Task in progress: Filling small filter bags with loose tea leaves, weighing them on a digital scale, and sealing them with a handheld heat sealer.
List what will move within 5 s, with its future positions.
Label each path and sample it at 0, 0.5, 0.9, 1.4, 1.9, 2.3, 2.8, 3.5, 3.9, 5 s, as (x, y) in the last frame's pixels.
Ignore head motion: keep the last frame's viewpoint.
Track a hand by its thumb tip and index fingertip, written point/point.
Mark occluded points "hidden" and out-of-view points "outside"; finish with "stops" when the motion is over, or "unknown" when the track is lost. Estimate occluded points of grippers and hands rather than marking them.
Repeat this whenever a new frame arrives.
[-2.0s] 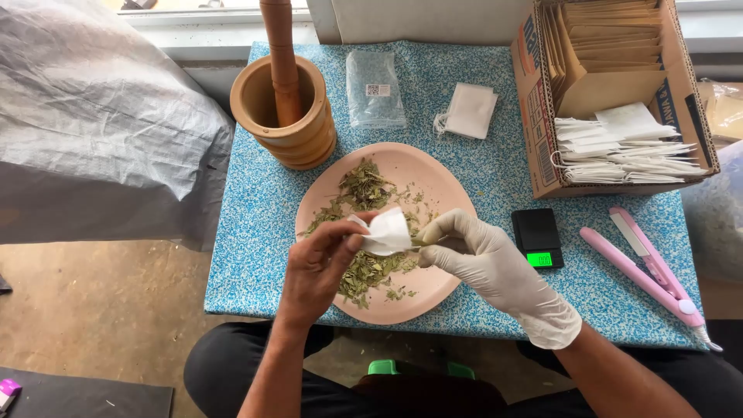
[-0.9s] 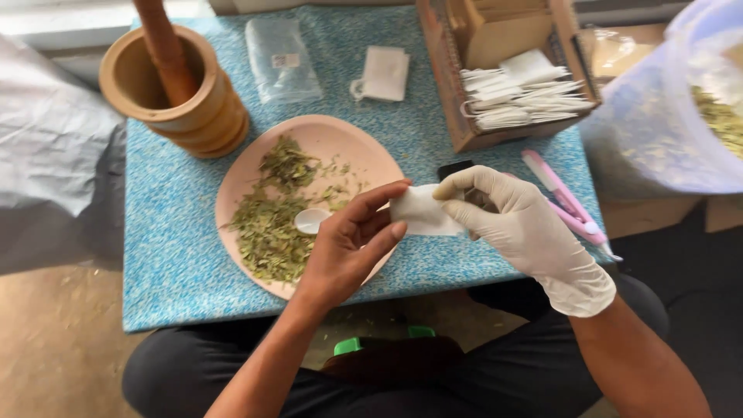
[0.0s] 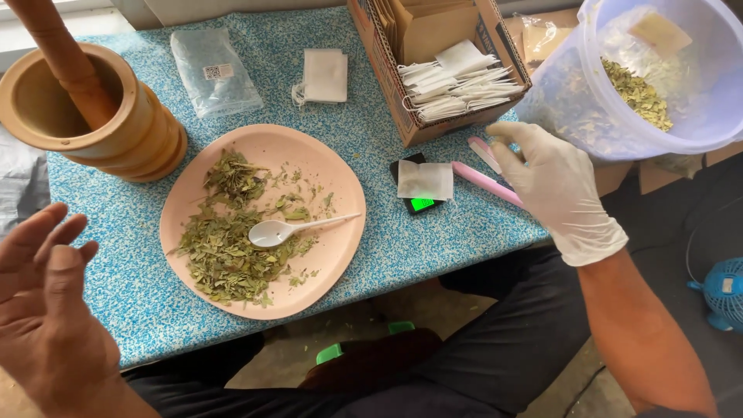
filled white tea bag: (425, 180) (425, 180) (428, 180) (421, 177) (421, 177) (418, 174) (326, 224) (257, 232) (265, 232) (212, 233)
left hand: (63, 248)/(47, 218) (38, 261)/(30, 225) (27, 270)/(24, 232) (27, 274)/(22, 237) (30, 272)/(28, 237) (44, 265)/(39, 237) (326, 272)/(295, 199) (238, 249)/(267, 190) (238, 230)/(284, 188) (165, 229)/(217, 183)
right hand: (497, 146)/(491, 130) (482, 191)/(481, 186) (467, 195)/(460, 193) (477, 172)/(465, 170) (454, 202)/(445, 161) (456, 188)/(444, 167) (357, 213)/(316, 139) (298, 209)/(270, 184) (286, 219)/(264, 207) (221, 256)/(214, 214)

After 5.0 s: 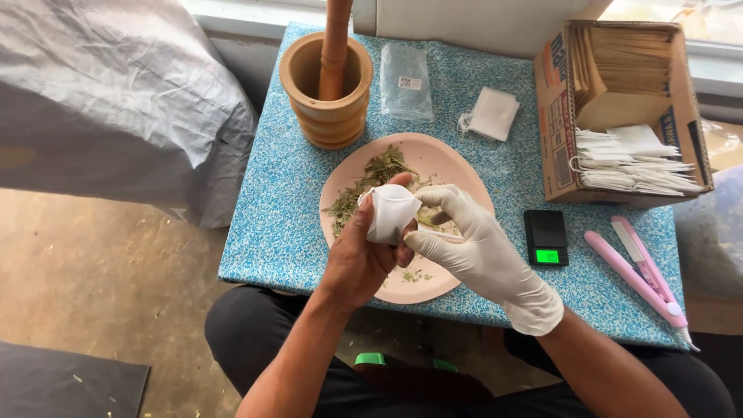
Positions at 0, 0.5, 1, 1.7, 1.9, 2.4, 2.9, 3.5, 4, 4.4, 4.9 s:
filled white tea bag: (391, 214) (430, 220) (444, 230) (435, 193) (453, 198) (502, 196) (522, 195) (525, 196) (521, 198) (511, 199) (479, 211)
pink handheld heat sealer: (639, 271) (639, 271) (639, 271) (639, 263) (636, 260) (656, 258) (575, 193) (571, 195) (560, 195) (553, 198) (532, 208)
left hand: (365, 196)/(404, 176) (420, 233)/(423, 205) (439, 250)/(436, 221) (434, 203)/(429, 139) (449, 208)/(450, 146) (492, 205)/(507, 150) (517, 202)/(530, 154) (515, 205)/(529, 161) (512, 205)/(524, 159) (510, 216)/(512, 163) (490, 222)/(500, 187)
right hand: (403, 235)/(405, 200) (439, 212)/(435, 214) (457, 225)/(452, 227) (618, 275)/(670, 244) (623, 280)/(656, 253) (647, 274)/(630, 242) (566, 219)/(552, 180) (554, 215)/(543, 180) (545, 216)/(535, 182) (542, 220)/(533, 184) (526, 228)/(517, 191)

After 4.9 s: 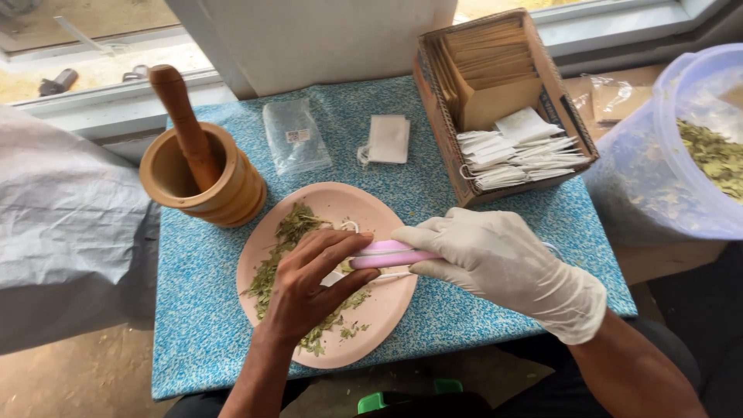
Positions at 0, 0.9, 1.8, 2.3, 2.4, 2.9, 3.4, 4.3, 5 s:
filled white tea bag: (362, 265) (359, 263) (360, 246) stops
pink handheld heat sealer: (402, 252) (391, 250) (376, 242) (376, 242) (376, 242) (374, 241) (375, 240) (384, 231) (374, 238)
left hand: (375, 272)/(369, 237) (365, 261)/(361, 240) (366, 256)/(364, 229) (365, 248)/(364, 236) (365, 248)/(362, 235) (356, 250)/(364, 229) stops
right hand: (413, 266)/(393, 231) (395, 260)/(378, 228) (394, 251)/(383, 218) (396, 254)/(388, 221) (395, 253)/(387, 221) (400, 251)/(382, 227) (404, 252)/(389, 223) (414, 241)/(403, 212) (405, 248)/(390, 220)

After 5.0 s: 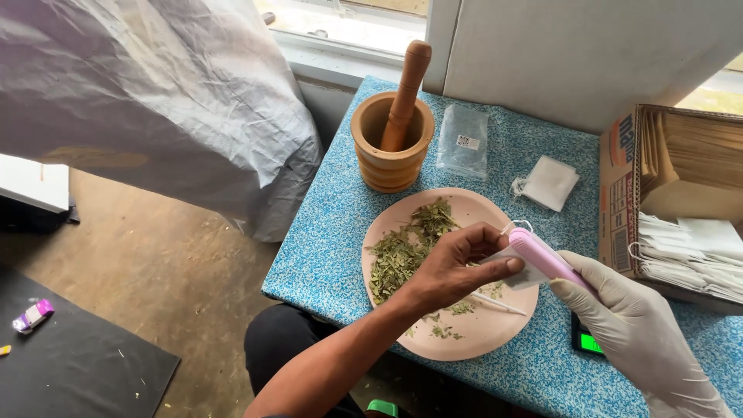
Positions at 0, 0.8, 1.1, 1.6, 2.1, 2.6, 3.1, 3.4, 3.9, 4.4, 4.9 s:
filled white tea bag: (519, 267) (525, 272) (525, 272) (525, 270) (526, 270) (524, 269) (528, 270) (536, 281) (512, 243) (494, 226) (518, 272)
pink handheld heat sealer: (550, 262) (557, 263) (554, 262) (555, 262) (554, 263) (555, 264) (555, 268) (567, 283) (680, 328) (702, 365) (719, 380)
left hand: (516, 269)/(515, 256) (520, 270)/(522, 259) (519, 268)/(521, 258) (518, 267)/(524, 259) (516, 268)/(517, 259) (518, 271)/(523, 257) (520, 272)/(523, 262) (523, 277)/(523, 272) (497, 250)/(496, 248) (480, 231)/(483, 229) (503, 271)/(502, 270)
right hand: (556, 287)/(545, 256) (565, 288)/(557, 257) (565, 288)/(557, 258) (566, 288)/(557, 260) (567, 287)/(561, 258) (567, 289)/(560, 259) (563, 290)/(552, 263) (565, 304)/(554, 264) (658, 350)/(664, 317) (685, 377)/(704, 373) (714, 378)/outside

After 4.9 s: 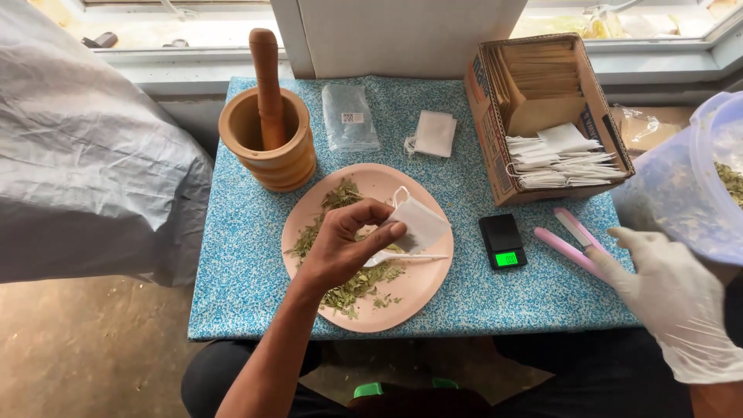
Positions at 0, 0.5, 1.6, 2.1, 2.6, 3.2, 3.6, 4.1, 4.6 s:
filled white tea bag: (416, 225) (428, 241) (416, 222) (413, 229) (412, 226) (549, 116) (567, 139) (568, 135) hidden
left hand: (402, 229)/(403, 228) (413, 248)/(413, 246) (406, 229)/(405, 221) (410, 232)/(407, 223) (411, 231)/(407, 227) (353, 212)/(357, 191) (334, 228)/(338, 208) (310, 229)/(314, 211) (308, 209)/(321, 200)
right hand: (590, 252)/(614, 227) (413, 254)/(396, 182) (414, 227)/(407, 213) (410, 231)/(407, 226) (421, 232)/(412, 229) (584, 111)/(560, 112) (568, 126)/(577, 131) (557, 120)/(573, 147) (538, 125)/(546, 153)

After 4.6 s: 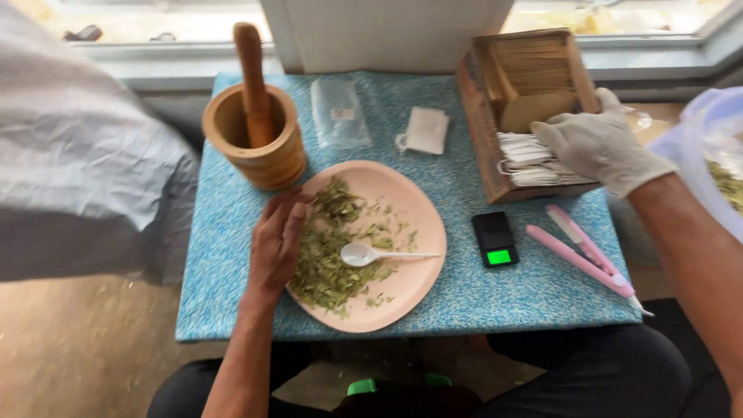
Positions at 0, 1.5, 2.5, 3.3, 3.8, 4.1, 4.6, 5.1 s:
empty white filter bag: (426, 130) (423, 130) (427, 130) (382, 240) (389, 229) (396, 231) (402, 239) (402, 239)
left hand: (298, 208)/(312, 199) (275, 200)/(302, 197) (281, 200)/(301, 199) (379, 248)/(377, 216) (373, 224)/(373, 216) (383, 227)/(381, 216) (400, 236)/(398, 234) (401, 233)/(401, 232)
right hand: (534, 121)/(541, 150) (431, 147)/(435, 142) (430, 116)/(424, 110) (368, 232)/(382, 228) (411, 243)/(412, 200) (412, 237)/(409, 235) (413, 241)/(417, 246) (415, 256)/(414, 229)

